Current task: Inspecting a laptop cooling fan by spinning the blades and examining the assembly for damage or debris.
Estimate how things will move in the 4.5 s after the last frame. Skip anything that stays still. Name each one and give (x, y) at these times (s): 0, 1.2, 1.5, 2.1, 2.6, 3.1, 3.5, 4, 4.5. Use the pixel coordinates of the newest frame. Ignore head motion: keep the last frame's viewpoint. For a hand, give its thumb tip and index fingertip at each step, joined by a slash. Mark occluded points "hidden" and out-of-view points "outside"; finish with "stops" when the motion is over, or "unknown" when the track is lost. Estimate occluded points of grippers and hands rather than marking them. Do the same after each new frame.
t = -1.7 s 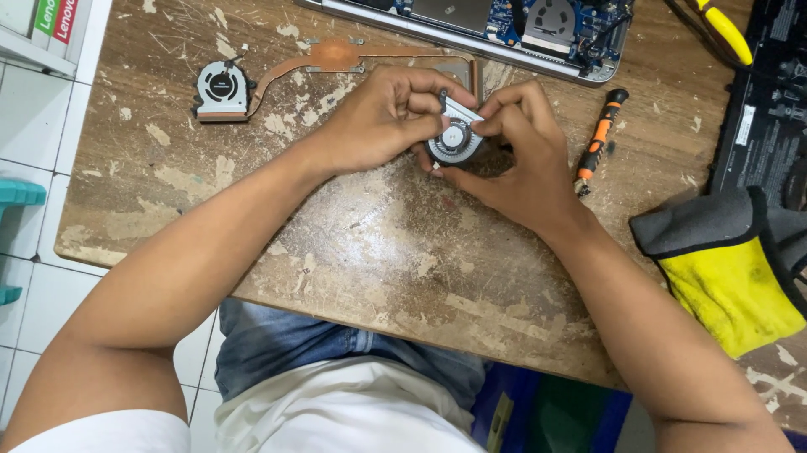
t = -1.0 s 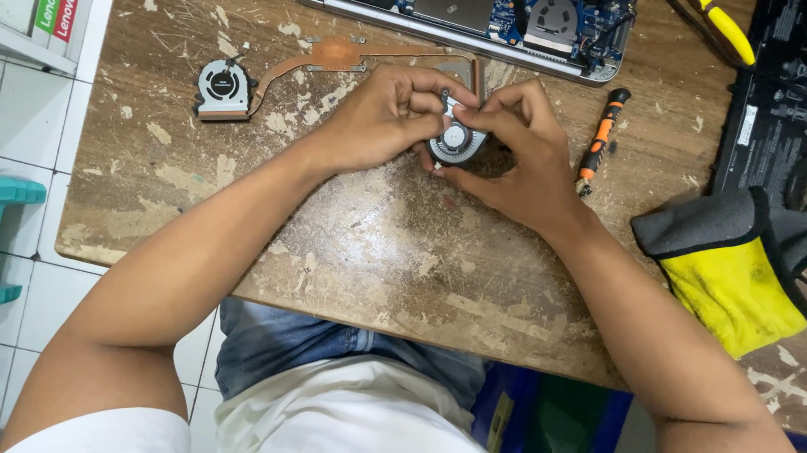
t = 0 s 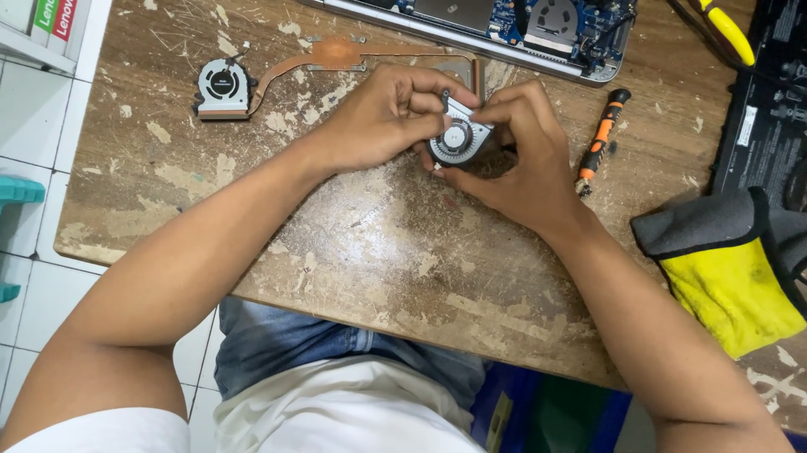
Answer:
right hand: (438, 168)/(474, 110) (441, 167)/(470, 125) (440, 167)/(467, 99) (439, 168)/(474, 126) (441, 167)/(481, 134) (439, 166)/(482, 133) (441, 167)/(478, 132) (440, 166)/(480, 131) (438, 168)/(472, 107)

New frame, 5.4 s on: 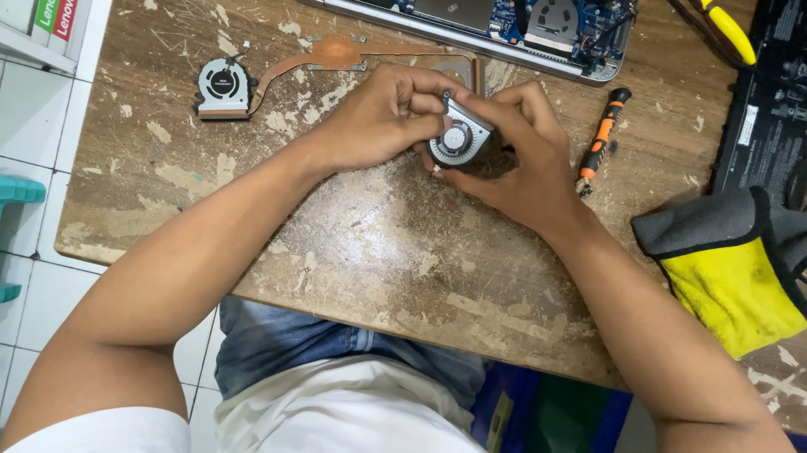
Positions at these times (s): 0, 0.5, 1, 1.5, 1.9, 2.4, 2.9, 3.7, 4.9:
right hand: (441, 168)/(464, 108) (439, 169)/(471, 123) (442, 167)/(480, 134) (442, 166)/(479, 123) (442, 168)/(475, 122) (441, 167)/(468, 111) (439, 169)/(462, 108) stops

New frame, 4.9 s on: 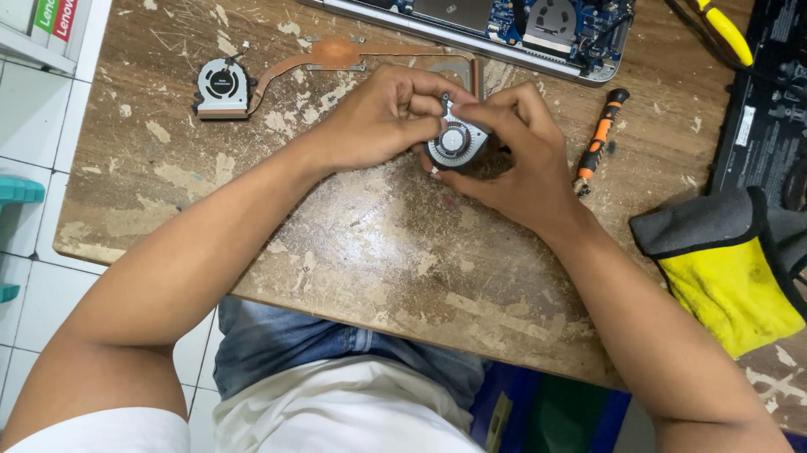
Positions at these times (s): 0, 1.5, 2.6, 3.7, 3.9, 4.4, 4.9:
right hand: (439, 169)/(459, 111) (438, 167)/(477, 135) (440, 168)/(455, 108) (435, 169)/(469, 127) (436, 170)/(468, 127) (439, 167)/(462, 111) (437, 165)/(464, 114)

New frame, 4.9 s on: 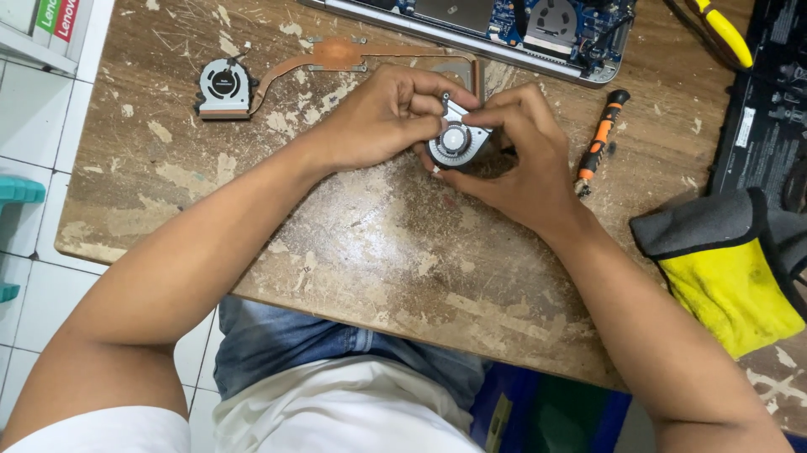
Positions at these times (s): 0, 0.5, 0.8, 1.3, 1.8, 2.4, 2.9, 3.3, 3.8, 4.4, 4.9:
right hand: (439, 165)/(466, 115) (441, 167)/(475, 129) (441, 169)/(460, 107) (439, 169)/(471, 129) (438, 172)/(463, 131) (437, 171)/(465, 134) (436, 171)/(470, 138) (436, 171)/(467, 135) (440, 171)/(476, 139) (439, 171)/(466, 109) (439, 168)/(468, 115)

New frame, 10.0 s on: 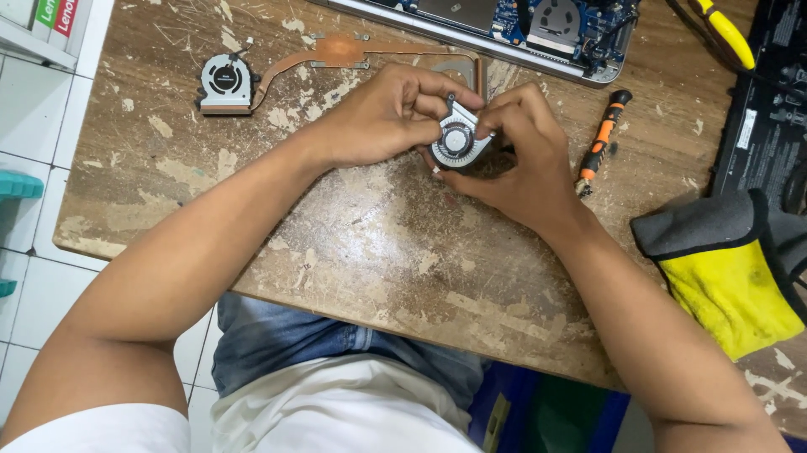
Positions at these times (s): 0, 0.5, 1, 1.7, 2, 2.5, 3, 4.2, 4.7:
small silver laptop cooling fan: (458, 137) (458, 134) (450, 120) (443, 119) (450, 116) (454, 111) (456, 117) (458, 120) (457, 125)
left hand: (450, 137)/(484, 109) (449, 134)/(484, 106) (462, 145)/(470, 90) (438, 101)/(467, 97) (440, 123)/(472, 94) (453, 121)/(473, 89) (452, 122)/(475, 92) (448, 156)/(477, 102) (449, 161)/(480, 107)
right hand: (441, 167)/(473, 125) (439, 170)/(483, 116) (521, 111)/(486, 80) (481, 151)/(470, 120) (488, 148)/(478, 124) (462, 145)/(454, 123) (485, 110)/(483, 99) (475, 125)/(484, 122) (465, 137)/(476, 135)

